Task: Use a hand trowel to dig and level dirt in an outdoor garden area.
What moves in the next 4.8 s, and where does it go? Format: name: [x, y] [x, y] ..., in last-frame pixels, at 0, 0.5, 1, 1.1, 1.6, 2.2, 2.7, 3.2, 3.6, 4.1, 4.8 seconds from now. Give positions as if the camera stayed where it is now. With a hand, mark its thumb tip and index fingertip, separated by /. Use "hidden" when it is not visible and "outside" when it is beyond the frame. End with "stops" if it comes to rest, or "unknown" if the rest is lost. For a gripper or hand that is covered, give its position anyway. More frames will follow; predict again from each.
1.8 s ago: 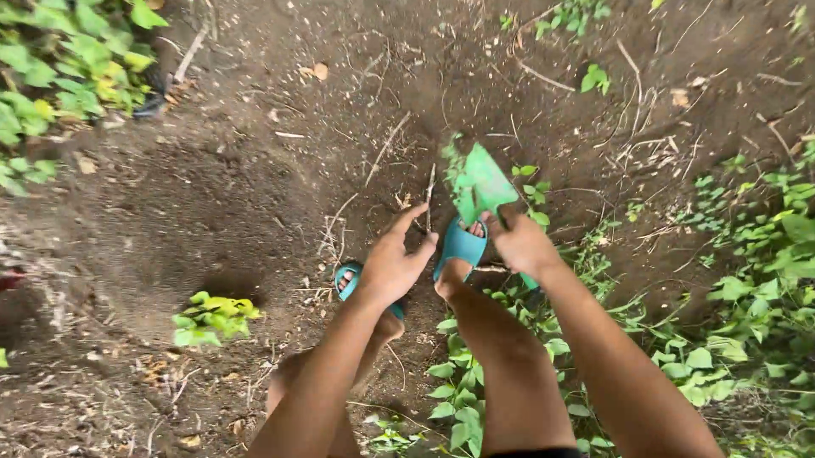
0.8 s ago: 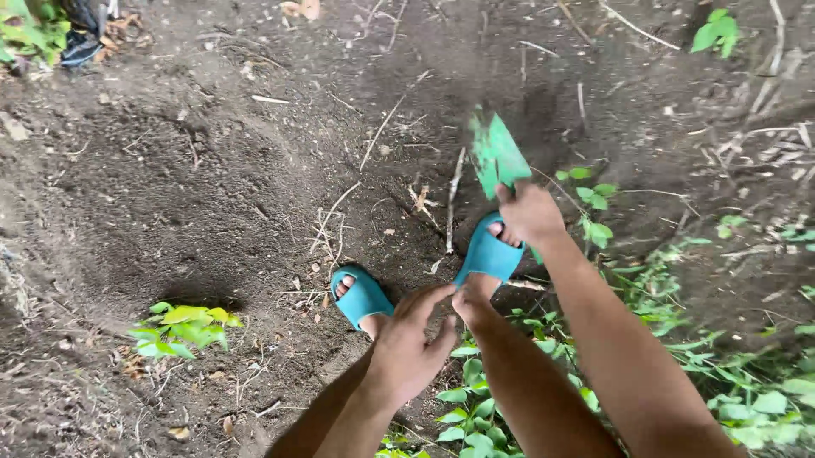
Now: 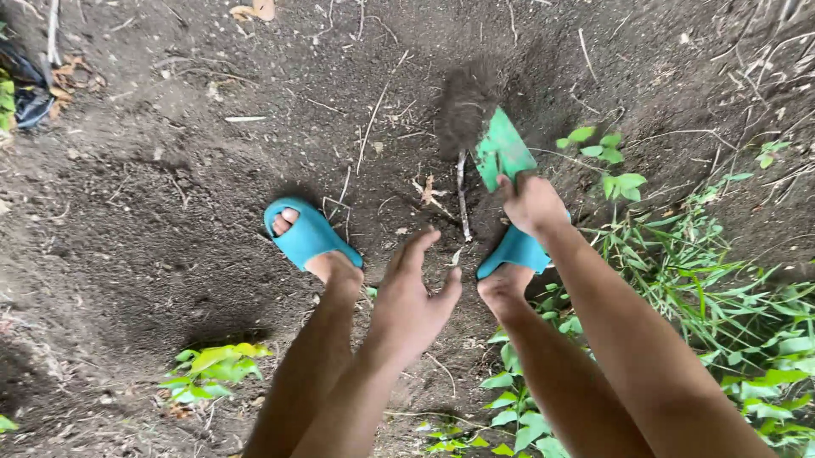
green hand trowel: [513, 170] [518, 151] [573, 102] [556, 95] [571, 97] [528, 136] [603, 70] [552, 81] [613, 116] [651, 94] [660, 52]
left hand: [456, 272]/[432, 230] [454, 268]/[428, 233] [463, 279]/[445, 242] [462, 281]/[443, 242] [455, 277]/[439, 236] [455, 276]/[446, 237] [456, 283]/[449, 242] [452, 281]/[446, 243] [464, 284]/[458, 247] [472, 274]/[460, 230] [462, 267]/[456, 231]
right hand: [502, 176]/[518, 192] [507, 156]/[524, 172] [558, 114]/[566, 130] [539, 103]/[542, 118] [548, 108]/[555, 124] [508, 142]/[512, 159] [592, 85]/[599, 92] [545, 107]/[560, 108] [593, 123]/[606, 133] [625, 107]/[638, 116] [642, 66]/[651, 78]

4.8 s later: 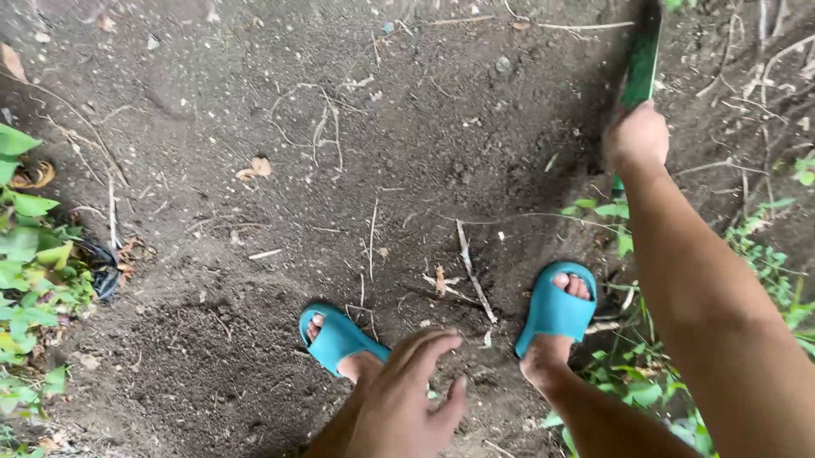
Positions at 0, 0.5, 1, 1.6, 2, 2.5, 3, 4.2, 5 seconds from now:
green hand trowel: [637, 92] [574, 89] [572, 76] [578, 29] [577, 15] [504, 87] [526, 102] outside [516, 71]
left hand: [460, 382]/[449, 342] [481, 364]/[482, 343] [439, 376]/[420, 316] [434, 319]/[402, 268] [443, 106]/[400, 82] [465, 101]/[421, 72] [462, 87]/[422, 57] [410, 130]/[344, 98] [400, 134]/[348, 99]
right hand: [622, 109]/[638, 116] [583, 110]/[597, 120] [586, 102]/[596, 89] [568, 55]/[587, 50] [578, 38]/[605, 38] [519, 102]/[533, 98] [531, 125]/[541, 133] outside [526, 98]/[551, 94]

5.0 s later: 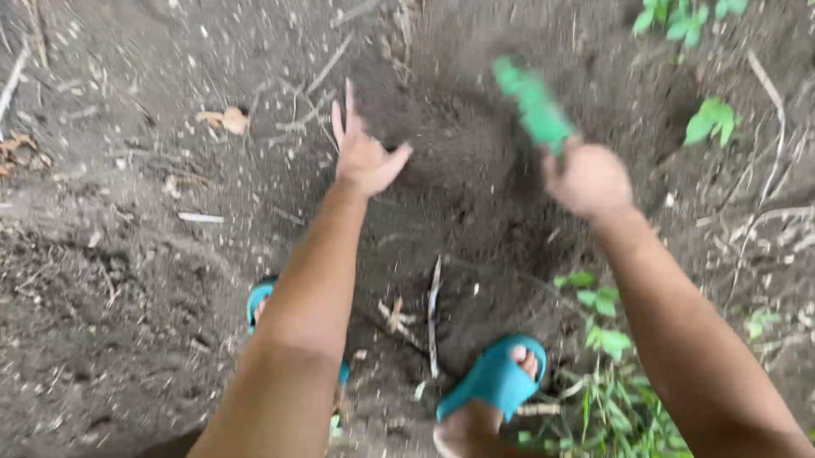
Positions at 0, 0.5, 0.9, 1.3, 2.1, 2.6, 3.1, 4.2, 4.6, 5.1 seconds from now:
green hand trowel: [548, 125] [525, 212] [628, 266] [517, 253] [543, 200] [549, 143] [489, 183] [676, 152] outside outside
left hand: [409, 138]/[371, 76] [443, 186]/[395, 135] [425, 198]/[392, 155] [419, 196]/[389, 168] [367, 169]/[355, 151] [349, 170]/[338, 150] [379, 178]/[366, 159] [445, 231]/[461, 270] [620, 241]/[607, 222] [640, 83]/[632, 81]
right hand: [548, 155]/[571, 162] [512, 229]/[525, 237] [604, 275]/[615, 284] [496, 265]/[506, 278] [526, 220]/[541, 232] [526, 170]/[542, 171] [484, 216]/[509, 225] [710, 181]/[727, 169] outside outside

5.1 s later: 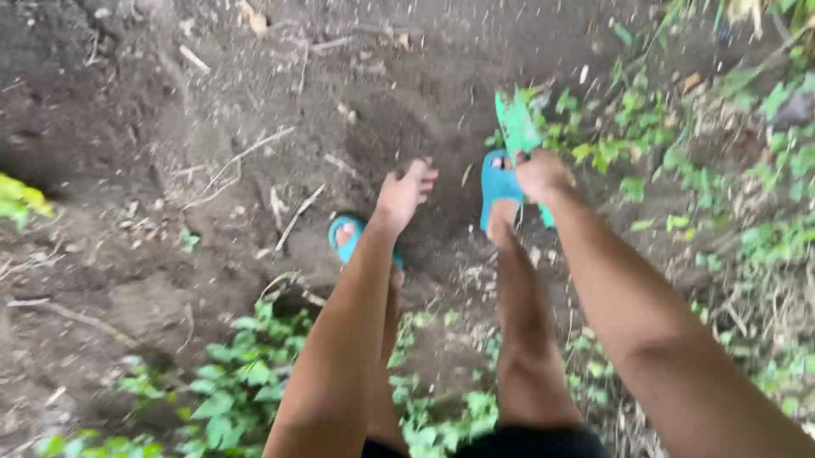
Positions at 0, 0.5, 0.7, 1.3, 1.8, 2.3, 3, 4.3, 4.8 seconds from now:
green hand trowel: [525, 142] [567, 88] [532, 96] [496, 70] [446, 114] [472, 116] [515, 48] [379, 71] [435, 82]
left hand: [423, 164]/[432, 164] [440, 125]/[438, 119] [420, 123]/[419, 111] [405, 123]/[386, 103] [373, 129]/[339, 101] [375, 132]/[335, 101] [362, 135]/[340, 106] [341, 110]/[323, 113] [326, 116]/[308, 113]
right hand: [517, 151]/[525, 168] [552, 93]/[556, 110] [523, 90]/[525, 108] [491, 79]/[499, 97] [445, 121]/[459, 140] [463, 123]/[465, 143] [503, 52]/[509, 69] [382, 81]/[399, 91] [428, 90]/[443, 101]

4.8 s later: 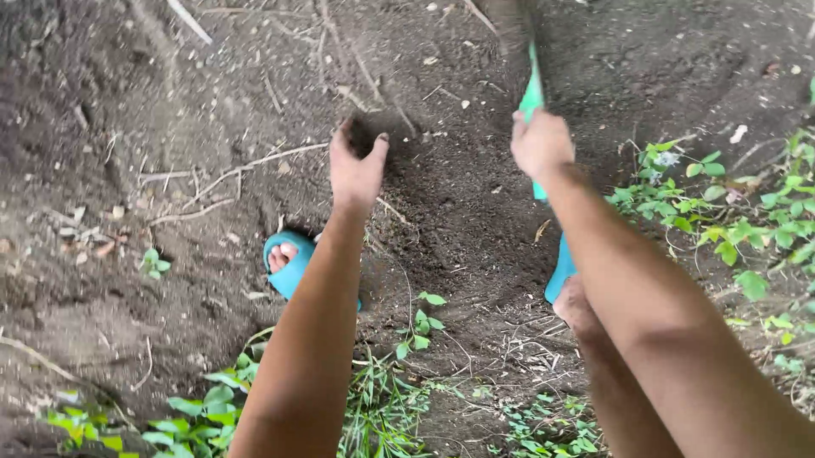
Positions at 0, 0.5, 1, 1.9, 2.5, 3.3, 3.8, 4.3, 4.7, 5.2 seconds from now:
green hand trowel: [532, 99] [519, 102] outside outside outside [406, 9] outside outside [538, 11] [454, 40]
left hand: [379, 134]/[349, 120] [372, 176]/[328, 140] [331, 159]/[304, 143] [379, 114]/[332, 92] [356, 126]/[344, 113] [346, 152]/[298, 107] [352, 152]/[312, 114] [346, 161]/[315, 153] [357, 135]/[317, 124] [339, 168]/[316, 151]
right hand: [522, 110]/[536, 126] [518, 132]/[546, 103] outside outside [489, 6]/outside [448, 6]/outside outside outside [548, 45]/[541, 21] [472, 54]/[463, 25]

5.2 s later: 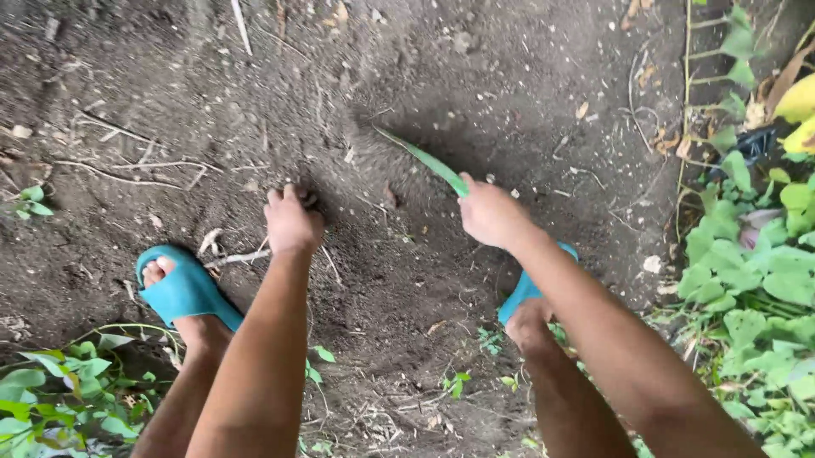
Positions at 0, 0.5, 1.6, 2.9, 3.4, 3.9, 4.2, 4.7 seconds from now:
green hand trowel: [455, 182] [512, 19] outside [467, 103] [504, 125] [618, 141] [573, 127] [466, 164]
left hand: [311, 218]/[297, 192] [271, 196]/[249, 160] [273, 207]/[262, 178] [281, 196]/[251, 164] [318, 129]/[275, 103] [342, 129]/[290, 99] [345, 129]/[290, 95] [348, 138]/[295, 99]
right hand: [463, 201]/[465, 175] [495, 40]/[513, 46] [446, 3]/outside [471, 130]/[484, 114] [490, 136]/[499, 158] [603, 155]/[610, 174] [559, 137]/[565, 155] [472, 175]/[485, 183]

